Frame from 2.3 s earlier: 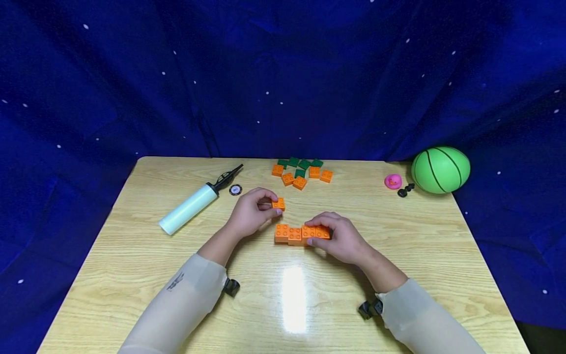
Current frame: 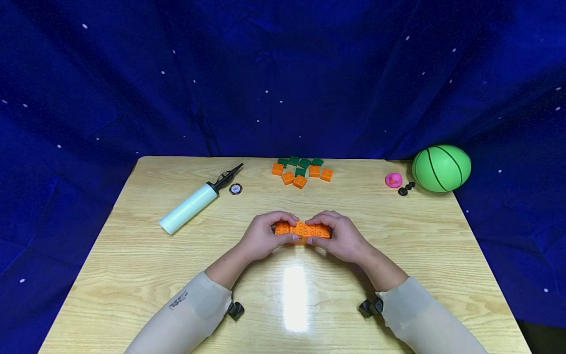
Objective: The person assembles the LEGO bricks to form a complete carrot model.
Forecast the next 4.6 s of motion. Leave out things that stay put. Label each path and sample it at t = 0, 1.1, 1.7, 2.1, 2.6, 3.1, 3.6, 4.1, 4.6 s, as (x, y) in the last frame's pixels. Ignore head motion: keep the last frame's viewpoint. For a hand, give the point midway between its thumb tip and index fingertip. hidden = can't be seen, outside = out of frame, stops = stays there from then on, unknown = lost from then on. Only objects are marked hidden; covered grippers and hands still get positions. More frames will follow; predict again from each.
left hand: (300, 230) (299, 230) (298, 229) (299, 230) (298, 231) (297, 230) (297, 222) (290, 200) (293, 191)
right hand: (309, 230) (309, 230) (309, 230) (309, 230) (317, 230) (321, 232) stops

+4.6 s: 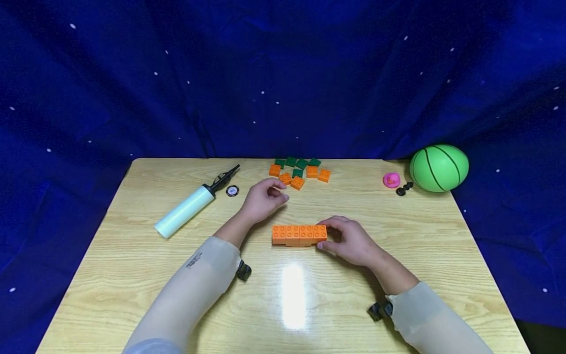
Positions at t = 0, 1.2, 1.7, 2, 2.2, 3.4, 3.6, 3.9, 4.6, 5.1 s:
orange square LEGO brick: (297, 183) (298, 183) (300, 187) (300, 190) (298, 193) (292, 205) (291, 205) (289, 203) (297, 212) (306, 221)
left hand: (290, 192) (301, 188) (302, 191) (304, 193) (302, 196) (296, 204) (295, 204) (294, 204) (301, 214) (308, 226)

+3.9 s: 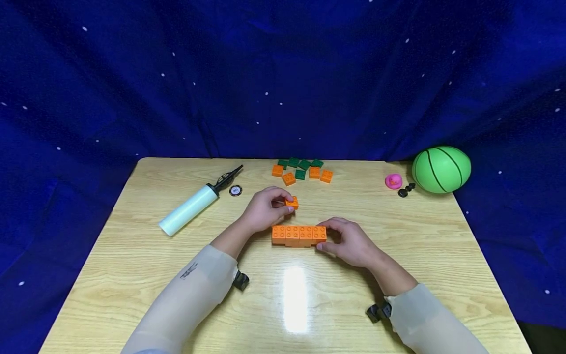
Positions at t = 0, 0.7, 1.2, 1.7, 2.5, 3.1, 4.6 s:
orange square LEGO brick: (292, 203) (300, 211) (308, 220) (311, 228) stops
left hand: (296, 204) (303, 213) (311, 225) (313, 231) (314, 232) (316, 229) (312, 225)

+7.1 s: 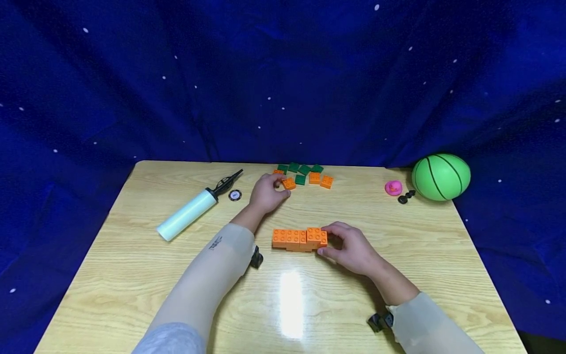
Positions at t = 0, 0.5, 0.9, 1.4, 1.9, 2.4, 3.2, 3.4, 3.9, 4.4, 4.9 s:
orange square LEGO brick: (288, 183) (289, 184) (288, 187) (289, 190) (290, 193) (292, 197) (293, 205) (293, 209) (297, 224) (298, 232) (299, 235)
left hand: (292, 184) (293, 184) (292, 187) (293, 190) (294, 194) (295, 197) (296, 204) (296, 208) (300, 221) (302, 230) (303, 233)

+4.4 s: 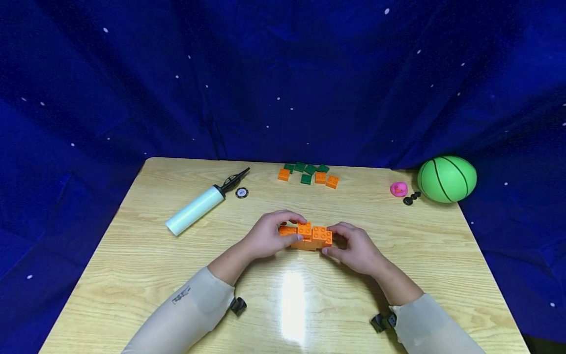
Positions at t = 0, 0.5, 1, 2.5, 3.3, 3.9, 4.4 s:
left hand: (307, 227) (308, 230) (311, 230) (309, 230) (299, 217) (289, 203) (287, 191)

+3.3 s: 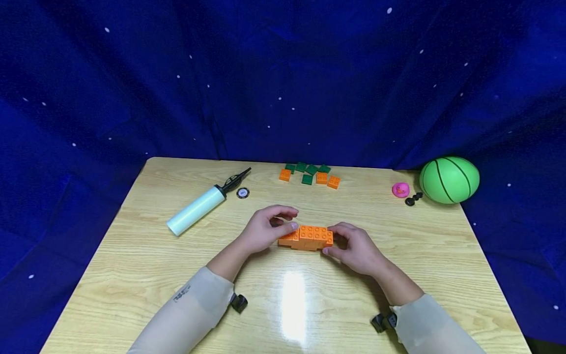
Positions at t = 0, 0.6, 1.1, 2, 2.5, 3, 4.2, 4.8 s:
orange square LEGO brick: (285, 175) (285, 175) (285, 175) (285, 175) (285, 175) (285, 174) (286, 183) (287, 190)
left hand: (300, 217) (290, 203) (289, 191) (286, 179) (289, 176) (290, 174) (291, 182) (291, 189)

